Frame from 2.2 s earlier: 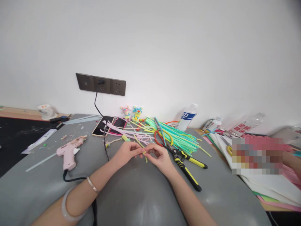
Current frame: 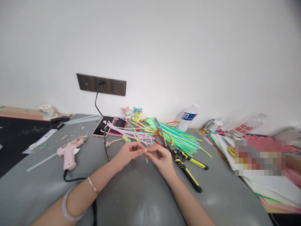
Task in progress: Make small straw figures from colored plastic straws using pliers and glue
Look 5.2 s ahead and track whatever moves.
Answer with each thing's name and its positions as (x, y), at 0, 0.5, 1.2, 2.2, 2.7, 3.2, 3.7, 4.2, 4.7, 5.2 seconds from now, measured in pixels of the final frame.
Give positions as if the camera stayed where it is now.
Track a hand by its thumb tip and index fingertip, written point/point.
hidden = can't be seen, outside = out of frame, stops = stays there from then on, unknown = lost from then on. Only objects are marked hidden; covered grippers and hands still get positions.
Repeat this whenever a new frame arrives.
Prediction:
small yellow coil: (146, 151) (146, 152) (146, 151) (146, 152) (146, 151) (145, 152) (145, 151) (141, 158) hidden hidden
left hand: (147, 150)/(144, 153) (147, 150)/(143, 155) (147, 151)/(146, 156) (147, 152)/(145, 155) (148, 152)/(144, 156) (148, 151)/(145, 156) (148, 150)/(145, 155) (137, 145)/(134, 147) (133, 155)/(135, 156) (132, 154)/(133, 157)
right hand: (145, 153)/(147, 154) (145, 154)/(147, 155) (145, 155)/(145, 156) (145, 153)/(147, 154) (145, 154)/(146, 155) (146, 153)/(146, 154) (145, 152)/(145, 151) (140, 159)/(142, 158) (150, 151)/(150, 153) (150, 148)/(150, 149)

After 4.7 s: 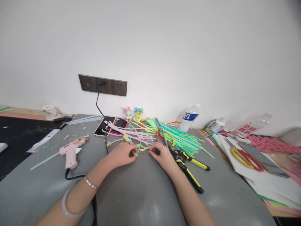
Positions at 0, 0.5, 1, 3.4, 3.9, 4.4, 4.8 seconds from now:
pink hot glue gun: (71, 150) (71, 150) (71, 150) (142, 130) (170, 167) (163, 159) (161, 160)
curved green piece with coiled ends: (137, 150) (135, 155) hidden (132, 158) (138, 157) (142, 154) (143, 154)
left hand: (134, 155)/(136, 156) (133, 154)/(134, 157) (143, 163)/(145, 160) (135, 224)/(143, 217) (133, 158)/(135, 157) (135, 159)/(141, 158) (136, 160)/(140, 157)
right hand: (151, 151)/(150, 153) (151, 148)/(151, 149) (146, 154)/(145, 156) (144, 136)/(135, 140) (169, 173)/(159, 172) (161, 166)/(158, 173) (159, 165)/(158, 176)

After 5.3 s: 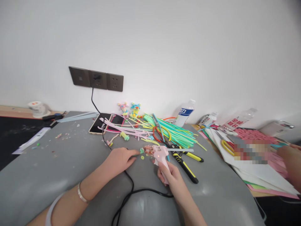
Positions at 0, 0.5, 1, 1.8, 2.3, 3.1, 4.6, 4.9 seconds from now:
pink hot glue gun: (160, 155) (160, 155) (161, 156) (161, 156) (160, 157) (162, 157) (150, 155) (150, 155)
curved green piece with coiled ends: (142, 151) (142, 151) (142, 151) (142, 151) (142, 151) (142, 151) (132, 152) (132, 153)
left hand: (133, 157)/(138, 154) (134, 157)/(138, 154) (134, 158)/(139, 154) (135, 159)/(139, 154) (135, 159)/(139, 154) (135, 159)/(139, 154) (129, 154)/(125, 155) (129, 154)/(126, 156)
right hand: (158, 160)/(155, 169) (158, 160)/(154, 167) (159, 161)/(155, 167) (158, 162)/(157, 172) (158, 163)/(156, 172) (160, 163)/(156, 168) (148, 161)/(145, 167) (148, 161)/(145, 167)

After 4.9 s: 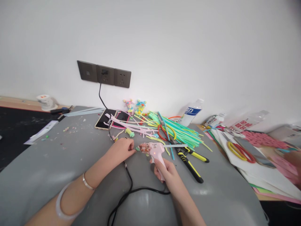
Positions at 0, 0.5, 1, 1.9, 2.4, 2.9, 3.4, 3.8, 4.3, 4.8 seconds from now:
right hand: (154, 158)/(150, 164) (154, 158)/(151, 164) (155, 158)/(153, 164) (154, 159)/(152, 166) (155, 159)/(154, 169) (156, 160)/(157, 171) (156, 161)/(157, 172) (155, 161)/(156, 171) (152, 160)/(153, 169) (153, 161)/(155, 172)

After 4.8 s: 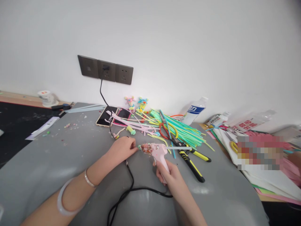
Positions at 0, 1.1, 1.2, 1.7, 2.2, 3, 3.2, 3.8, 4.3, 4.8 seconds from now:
pink hot glue gun: (159, 153) (161, 154) (162, 154) (162, 155) (163, 154) (160, 154) (163, 154) (163, 155) (162, 155) (165, 155)
left hand: (136, 148)/(132, 151) (136, 149)/(133, 150) (136, 149)/(133, 150) (136, 149)/(133, 150) (136, 149)/(133, 150) (135, 147)/(135, 147) (136, 145)/(136, 147) (140, 145)/(141, 147) (139, 146)/(139, 149) (138, 147)/(139, 150)
right hand: (155, 159)/(156, 170) (159, 161)/(160, 171) (160, 161)/(160, 171) (160, 164)/(159, 174) (160, 163)/(161, 173) (160, 162)/(159, 174) (161, 162)/(160, 172) (162, 163)/(161, 176) (162, 164)/(162, 178) (165, 164)/(166, 179)

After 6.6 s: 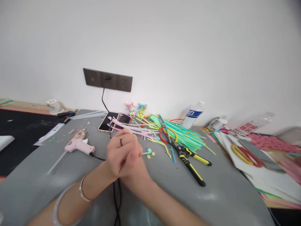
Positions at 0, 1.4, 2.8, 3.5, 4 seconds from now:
small yellow coil: (153, 154) (150, 147) (150, 145) (150, 146) (150, 148)

